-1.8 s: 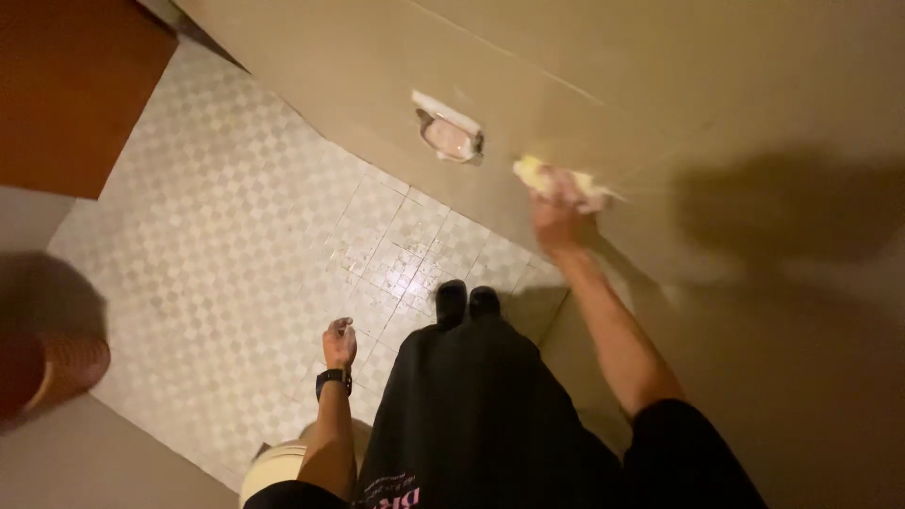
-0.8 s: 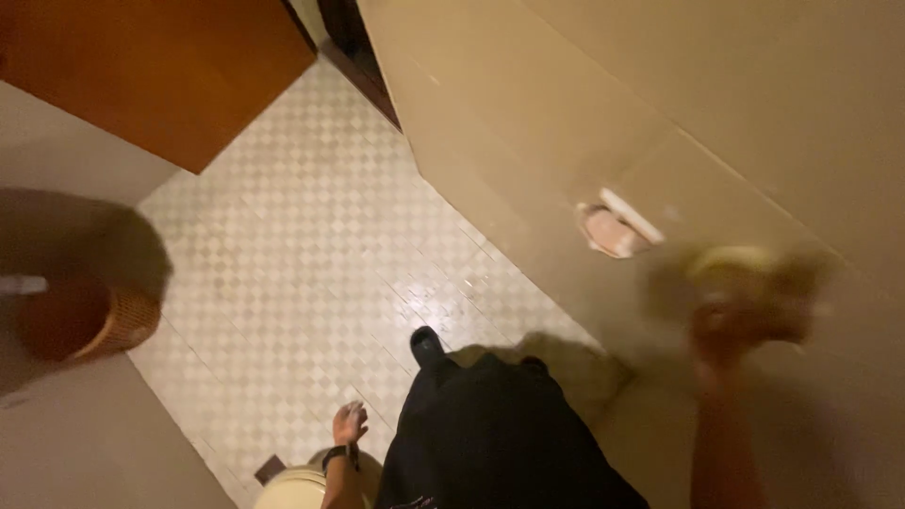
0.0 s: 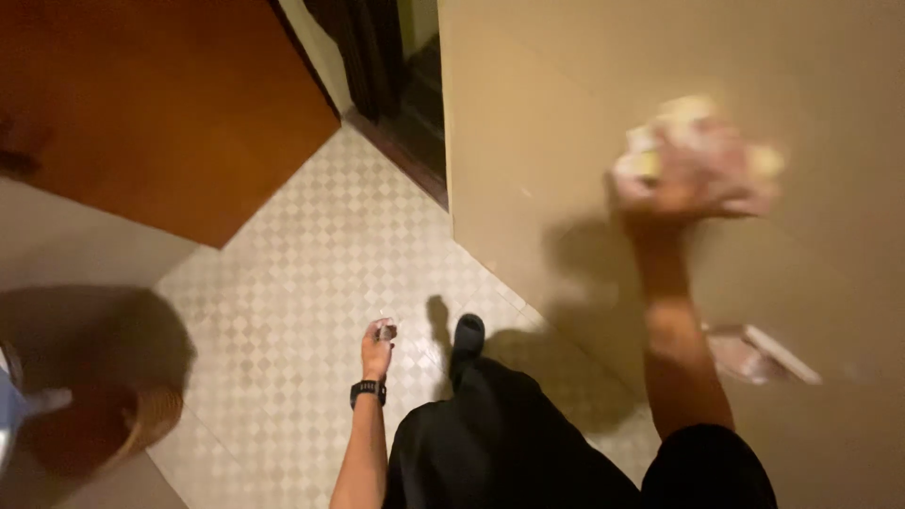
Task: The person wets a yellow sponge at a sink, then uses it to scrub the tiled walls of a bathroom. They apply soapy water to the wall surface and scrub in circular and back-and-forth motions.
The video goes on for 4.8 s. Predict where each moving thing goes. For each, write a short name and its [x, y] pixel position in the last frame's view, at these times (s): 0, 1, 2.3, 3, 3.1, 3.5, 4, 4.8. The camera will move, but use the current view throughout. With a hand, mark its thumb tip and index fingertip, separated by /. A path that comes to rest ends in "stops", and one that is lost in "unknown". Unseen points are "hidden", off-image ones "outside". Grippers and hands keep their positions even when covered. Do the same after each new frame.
yellow sponge: [696, 156] [612, 230] [574, 223] [541, 199] [525, 182] [497, 195] [473, 168] [505, 209]
left hand: [387, 325]/[390, 320] [447, 166]/[435, 141] [450, 168]/[443, 149] [455, 171]/[443, 149] [456, 172]/[442, 152] [451, 176]/[438, 152] [462, 199]/[467, 186] [504, 226]/[508, 222]
right hand: [652, 162]/[662, 134] [571, 218]/[582, 202] [543, 206]/[554, 204] [518, 189]/[517, 183] [499, 173]/[502, 166] [482, 198]/[475, 192] [458, 177]/[449, 166] [519, 220]/[531, 213]

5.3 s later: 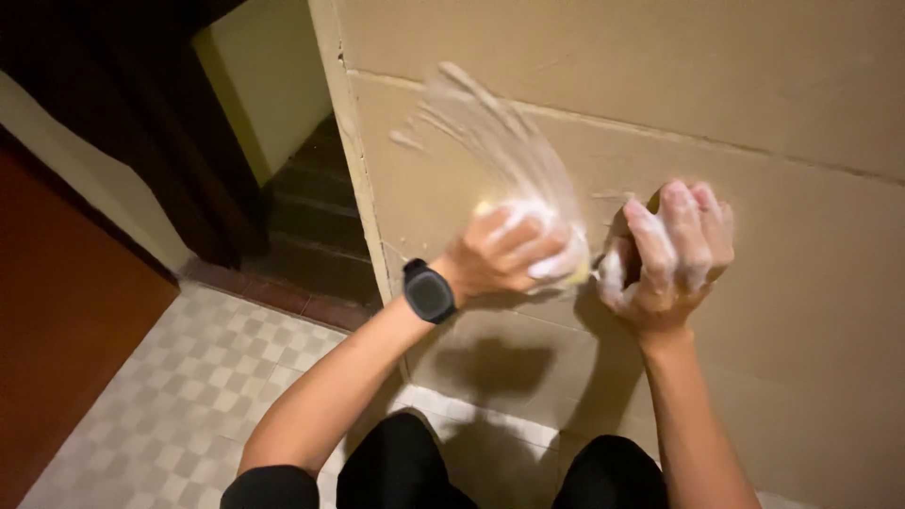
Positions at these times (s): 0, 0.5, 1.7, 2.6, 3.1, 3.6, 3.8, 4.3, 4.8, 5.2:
yellow sponge: [534, 243] [469, 266] [522, 287] [493, 319] [601, 320] [678, 184] [603, 249] [597, 289] [493, 221] [570, 275]
left hand: [561, 259]/[568, 249] [511, 287]/[516, 261] [541, 310]/[527, 299] [494, 339]/[500, 335] [467, 270]/[440, 223] [449, 288]/[428, 259] [447, 293]/[428, 261] [434, 298]/[424, 262] [442, 302]/[429, 269] [444, 305]/[435, 273]
right hand: [633, 230]/[635, 210] [614, 230]/[613, 210] [565, 316]/[545, 294] [526, 345]/[489, 342] [553, 331]/[552, 322] [646, 174]/[666, 147] [564, 226]/[563, 223] [561, 281]/[554, 279] [465, 212]/[441, 218] [537, 282]/[512, 290]

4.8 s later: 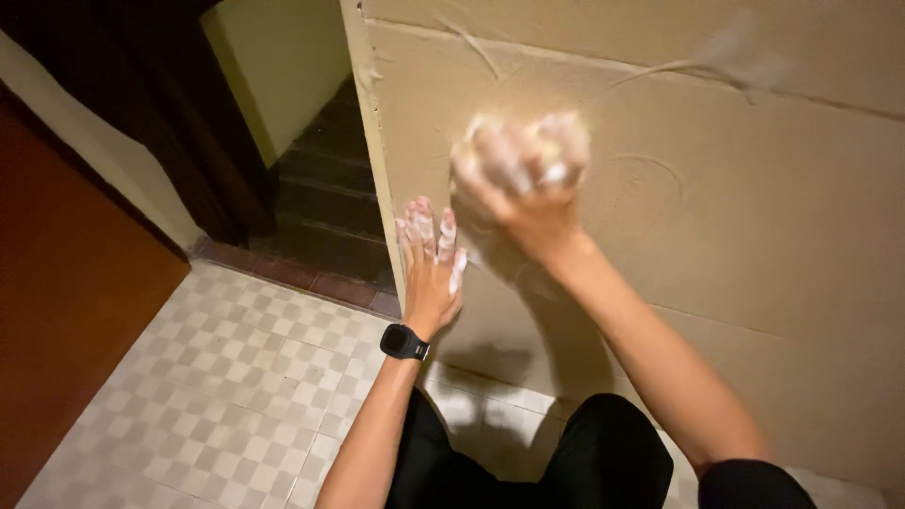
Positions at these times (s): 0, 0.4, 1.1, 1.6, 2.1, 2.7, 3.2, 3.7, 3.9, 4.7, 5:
yellow sponge: [519, 151] [595, 208] [464, 197] [435, 15] [438, 201] [533, 219] [463, 231] [740, 260] [676, 223] outside [769, 253]
left hand: [460, 252]/[449, 214] [462, 254]/[456, 217] [441, 266]/[441, 245] [432, 262]/[444, 212] [438, 276]/[447, 257] [454, 286]/[465, 238] [432, 279]/[443, 259] [533, 248]/[546, 211] [548, 246]/[555, 213] [633, 255]/[617, 227] [603, 271]/[598, 236]
right hand: [490, 145]/[468, 147] [560, 219]/[537, 225] [438, 209]/[425, 210] [386, 14]/outside [426, 227]/[401, 213] [502, 232]/[512, 219] [462, 256]/[442, 247] [669, 270]/[702, 253] [628, 245]/[636, 232] [852, 288]/[863, 284] [737, 272]/[742, 264]

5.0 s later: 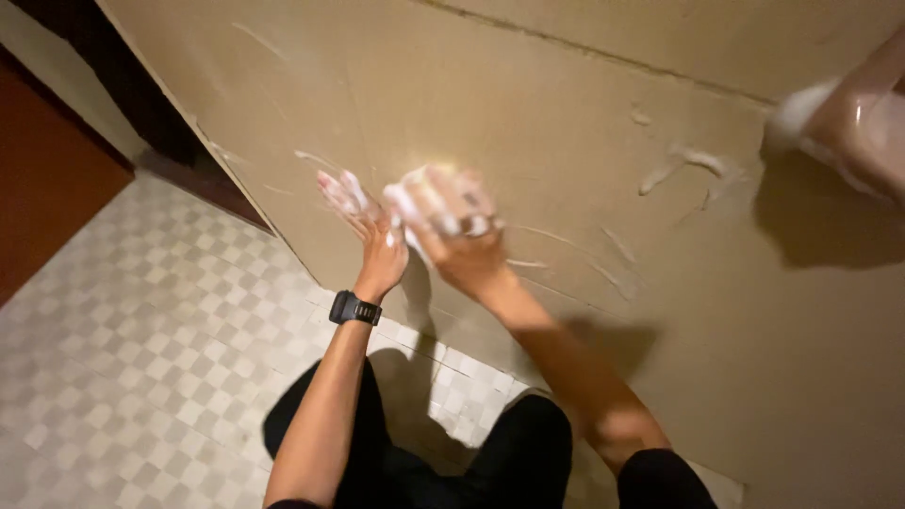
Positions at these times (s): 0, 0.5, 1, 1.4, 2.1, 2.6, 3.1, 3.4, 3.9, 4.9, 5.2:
yellow sponge: [441, 198] [571, 300] [501, 159] [529, 239] [445, 231] [481, 95] [430, 207] [518, 161] [345, 86] [495, 138] [409, 190]
left hand: [396, 217]/[374, 176] [389, 247]/[393, 222] [387, 222]/[372, 204] [374, 218]/[325, 181] [383, 229]/[361, 192] [394, 231]/[343, 192] [394, 246]/[357, 186] [395, 233]/[353, 202] [402, 243]/[360, 209] [431, 188]/[445, 123] [377, 234]/[371, 163]
right hand: [406, 213]/[401, 204] [550, 307]/[536, 304] [470, 160]/[463, 143] [482, 228]/[501, 224] [419, 242]/[411, 228] [440, 95]/[458, 52] [404, 222]/[386, 200] [505, 131]/[475, 162] [304, 109]/[298, 65] [431, 173]/[448, 156] [382, 225]/[387, 198]

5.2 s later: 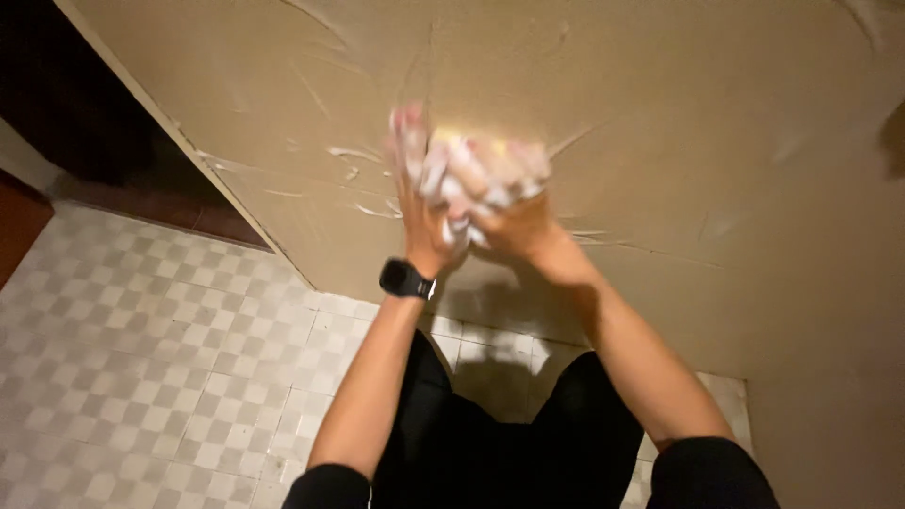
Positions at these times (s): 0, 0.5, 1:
yellow sponge: [478, 163] [677, 191] [515, 206]
left hand: [462, 217]/[444, 138] [481, 238]/[475, 197] [468, 249]/[470, 219]
right hand: [453, 207]/[452, 176] [619, 197]/[652, 184] [484, 218]/[478, 207]

